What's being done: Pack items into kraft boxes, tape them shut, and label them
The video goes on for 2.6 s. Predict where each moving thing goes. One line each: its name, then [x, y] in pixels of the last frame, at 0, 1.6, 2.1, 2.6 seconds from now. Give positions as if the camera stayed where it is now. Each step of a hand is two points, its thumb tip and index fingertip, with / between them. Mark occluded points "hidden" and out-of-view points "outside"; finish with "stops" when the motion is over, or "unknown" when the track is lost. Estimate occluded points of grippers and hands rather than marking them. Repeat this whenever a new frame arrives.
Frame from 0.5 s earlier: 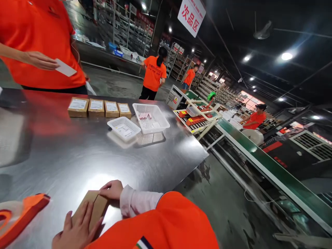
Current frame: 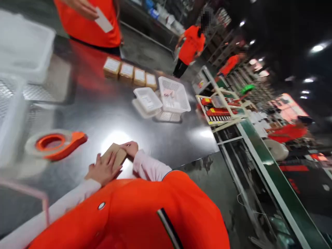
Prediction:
small kraft cardboard box: [114, 157] [118, 159] [122, 157] [116, 162]
orange tape dispenser: [58, 145] [107, 160] [115, 154] [115, 152]
left hand: [121, 167]/[117, 153] [110, 170]/[103, 158] [120, 160]/[113, 153] [120, 159]/[115, 150]

